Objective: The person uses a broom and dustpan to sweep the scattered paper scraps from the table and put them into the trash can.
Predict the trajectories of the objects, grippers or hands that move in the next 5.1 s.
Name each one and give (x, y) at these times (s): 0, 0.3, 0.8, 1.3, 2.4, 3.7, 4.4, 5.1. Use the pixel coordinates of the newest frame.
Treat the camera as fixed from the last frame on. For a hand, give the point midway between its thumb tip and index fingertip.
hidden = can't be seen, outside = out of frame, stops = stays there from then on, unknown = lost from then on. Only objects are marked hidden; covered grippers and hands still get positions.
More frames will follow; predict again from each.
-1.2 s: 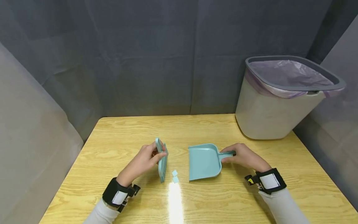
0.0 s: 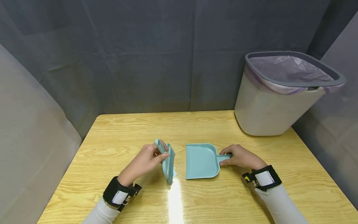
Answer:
small light blue hand broom: (168, 163) (166, 159) (157, 156) (166, 149) (172, 163) (170, 159) (174, 160) (165, 159)
light blue dustpan: (202, 161) (202, 161) (202, 162) (200, 162) (195, 164) (195, 164) (195, 164) (199, 148)
small pale blue paper scrap: (171, 168) (171, 168) (171, 168) (171, 168) (178, 164) (183, 168) (185, 169) (188, 151)
small pale blue paper scrap: (175, 174) (173, 167) (173, 167) (173, 167) (176, 169) (189, 172) (189, 172) (192, 157)
left hand: (170, 153) (167, 149) (163, 147) (168, 154) (176, 154) (172, 149) (172, 147) (168, 147)
right hand: (220, 160) (219, 160) (218, 161) (217, 162) (211, 163) (212, 162) (211, 164) (216, 151)

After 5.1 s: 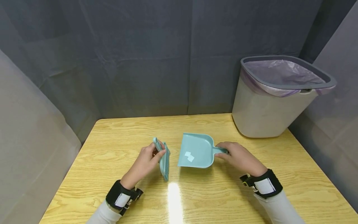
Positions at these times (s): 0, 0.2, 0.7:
light blue dustpan: (197, 151) (200, 141) (223, 107)
small pale blue paper scrap: (187, 154) (190, 144) (208, 109)
small pale blue paper scrap: (191, 159) (193, 149) (211, 114)
right hand: (215, 153) (219, 144) (245, 112)

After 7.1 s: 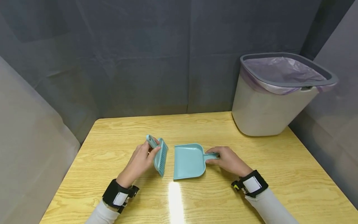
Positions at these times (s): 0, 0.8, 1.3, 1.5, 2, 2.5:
small light blue hand broom: (160, 156) (179, 152) (184, 163) (185, 164) stops
left hand: (162, 145) (175, 158) (184, 169) (186, 173) (186, 182) (185, 182)

